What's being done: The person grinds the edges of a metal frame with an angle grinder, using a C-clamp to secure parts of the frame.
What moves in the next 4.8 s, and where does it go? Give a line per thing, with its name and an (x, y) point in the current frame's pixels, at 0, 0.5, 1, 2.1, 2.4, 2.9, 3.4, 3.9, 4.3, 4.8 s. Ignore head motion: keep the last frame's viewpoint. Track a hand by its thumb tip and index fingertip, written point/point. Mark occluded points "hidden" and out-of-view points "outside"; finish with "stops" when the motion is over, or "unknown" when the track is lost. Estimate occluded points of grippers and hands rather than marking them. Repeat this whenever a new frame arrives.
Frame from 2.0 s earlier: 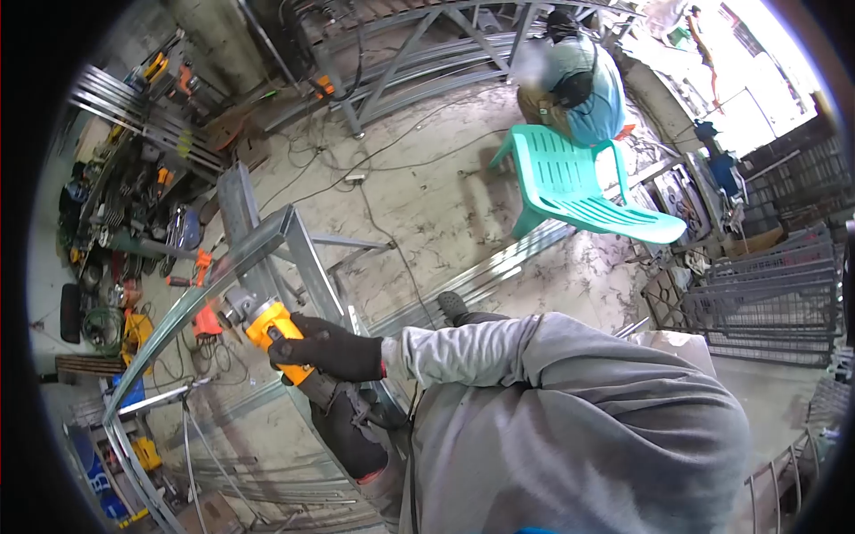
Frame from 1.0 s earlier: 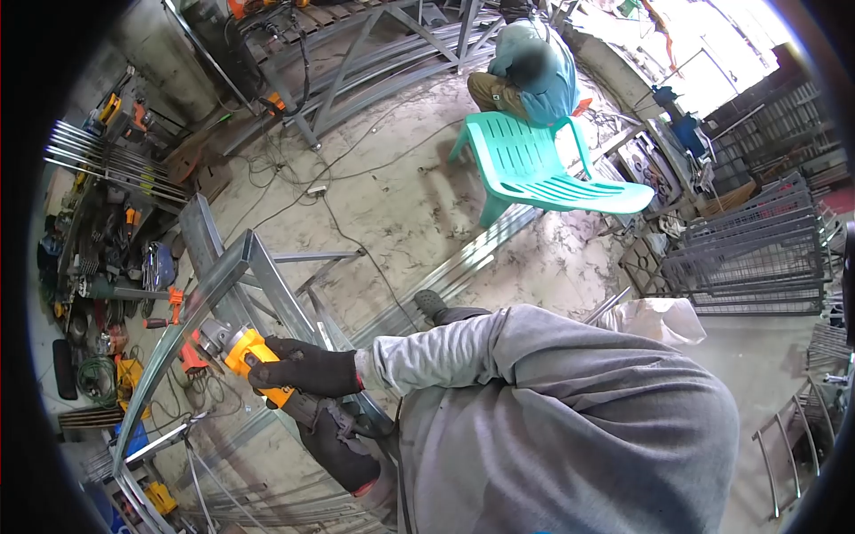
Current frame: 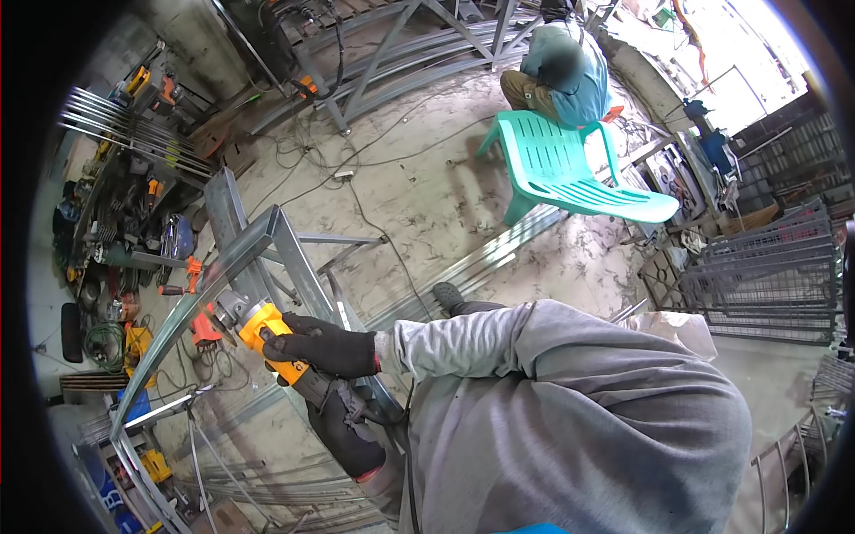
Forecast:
yellow angle grinder: (274, 340) (273, 341) (275, 343) (277, 350) (270, 355) (279, 367) (260, 401) (296, 406) (316, 401) (317, 403)
mitred steel tube: (381, 392) (381, 392) (381, 392) (381, 392) (381, 392) (381, 392) (381, 392) (371, 428) stops
left hand: (325, 393)/(327, 376) (329, 392)/(329, 375) (331, 389)/(334, 376) (331, 407)/(338, 392) (331, 408)/(343, 411) (338, 413)/(336, 394) (310, 433)/(285, 422) (311, 449)/(292, 432) (321, 441)/(296, 422) (316, 443)/(289, 417)
right hand: (269, 347)/(263, 346) (271, 348)/(264, 346) (274, 346)/(265, 344) (267, 350)/(268, 357) (267, 357)/(263, 357) (268, 361)/(271, 365) (292, 430)/(270, 397) (348, 368)/(364, 356) (349, 370)/(354, 354) (349, 371)/(351, 351)

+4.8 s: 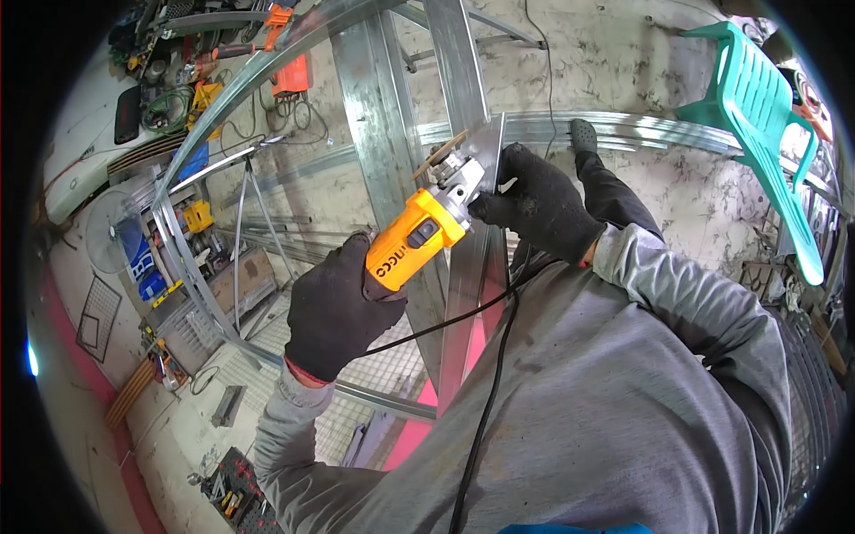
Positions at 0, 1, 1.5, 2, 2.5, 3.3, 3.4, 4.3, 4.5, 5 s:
yellow angle grinder: (415, 235) (431, 227) (432, 225) (432, 223) (435, 220) (443, 215) (433, 222) (439, 218) (451, 205) (388, 245)
left hand: (393, 288)/(370, 244) (409, 285)/(383, 230) (407, 284)/(383, 232) (410, 282)/(385, 228) (410, 279)/(382, 219) (413, 277)/(389, 217) (410, 282)/(387, 227) (409, 281)/(387, 230) (418, 266)/(399, 220) (380, 314)/(357, 284)
right hand: (476, 205)/(489, 176) (483, 209)/(496, 183) (480, 210)/(496, 181) (479, 212)/(496, 181) (478, 212)/(491, 178) (474, 213)/(483, 174) (476, 212)/(484, 173) (474, 223)/(485, 175) (475, 224)/(481, 169) (477, 215)/(490, 183)

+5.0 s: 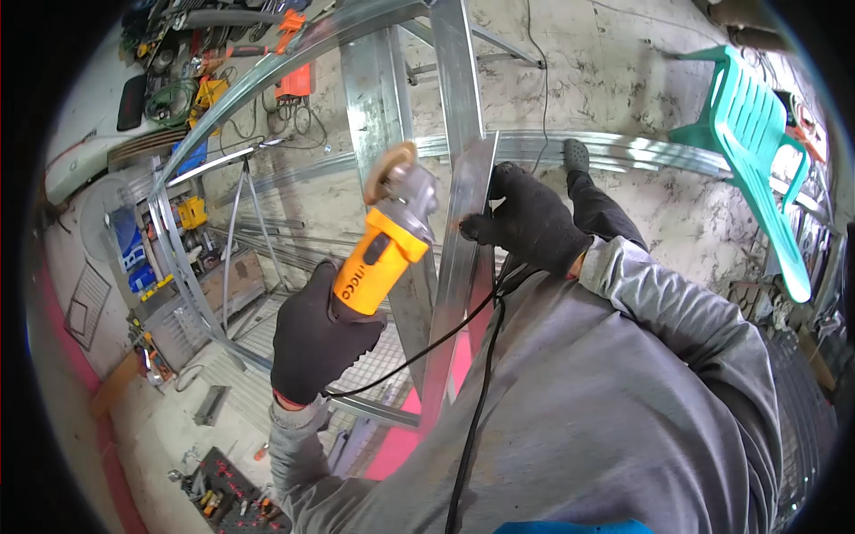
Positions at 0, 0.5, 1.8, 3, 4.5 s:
yellow angle grinder: (382, 250) (448, 159) outside outside outside
mitred steel tube: (456, 280) (421, 315) (458, 281) (448, 479) (449, 317)
left hand: (370, 315)/(350, 285) (518, 226)/(471, 197) (405, 377)/(425, 375) outside (541, 424)/(514, 437)
right hand: (467, 225)/(481, 197) (500, 121)/(463, 129) outside outside outside

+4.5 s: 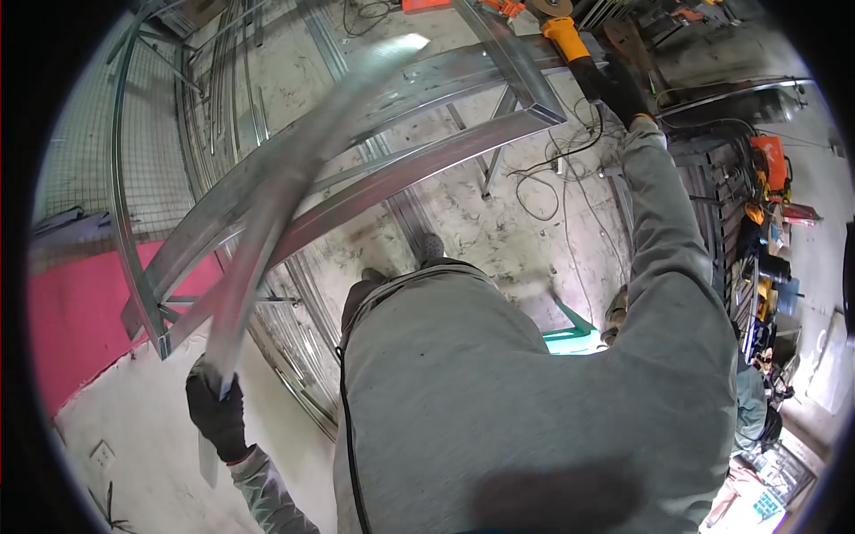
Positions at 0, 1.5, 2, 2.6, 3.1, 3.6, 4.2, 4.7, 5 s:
mitred steel tube: (267, 220) (308, 223) (299, 227) (257, 261) (198, 312) stops
left hand: (225, 378)/(199, 364) (308, 259)/(279, 228) (300, 262)/(267, 232) (144, 367)/(143, 357) (161, 357)/(168, 333) stops
right hand: (590, 69)/(604, 54) (545, 132)/(543, 103) (517, 137)/(495, 108) (359, 230)/(318, 189) (243, 298)/(216, 275) (247, 292)/(221, 267) stops

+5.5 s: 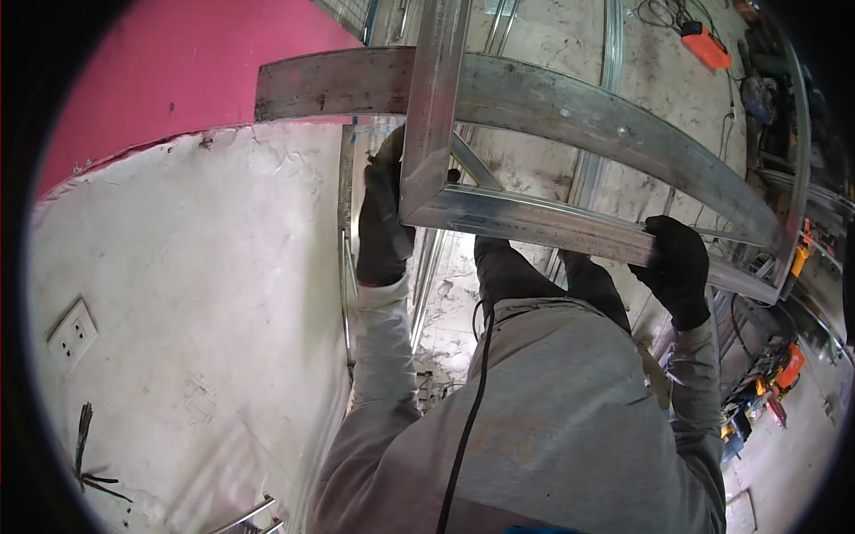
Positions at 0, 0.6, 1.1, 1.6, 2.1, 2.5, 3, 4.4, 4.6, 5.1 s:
left hand: (367, 173)/(403, 136) (394, 192)/(400, 172) (386, 175)/(398, 164) (394, 172)/(410, 158) (392, 171)/(410, 161) (399, 188)/(388, 165) (412, 162)/(414, 135) (314, 197)/(311, 141) (282, 221)/(283, 163) (280, 230)/(281, 176)
right hand: (636, 266)/(653, 222) (638, 264)/(653, 220) (631, 264)/(652, 218) (615, 262)/(634, 215) (523, 238)/(530, 194) stops

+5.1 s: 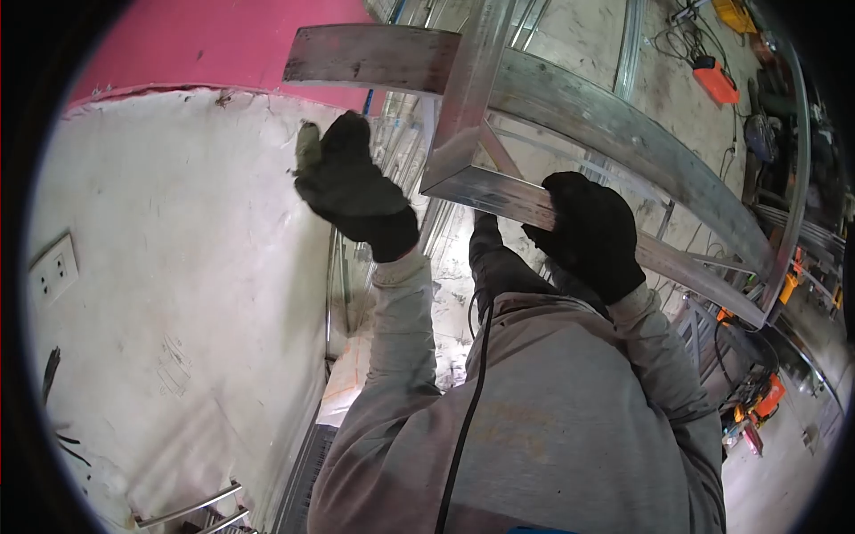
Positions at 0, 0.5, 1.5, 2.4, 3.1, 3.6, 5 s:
mitred steel tube: (608, 238) (603, 226) (602, 227) (600, 229) (597, 228) (619, 242) (685, 291)
left hand: (294, 186)/(306, 131) (420, 167)/(428, 136) (422, 181)/(440, 153) (418, 160)/(428, 165) (427, 190)/(436, 163) (416, 184)/(427, 158) (345, 130)/(313, 110)
right hand: (535, 231)/(549, 188) (538, 230)/(550, 187) (537, 237)/(548, 180) (540, 227)/(550, 187) (538, 228)/(548, 185) (536, 234)/(548, 192) (747, 332)/(745, 316)

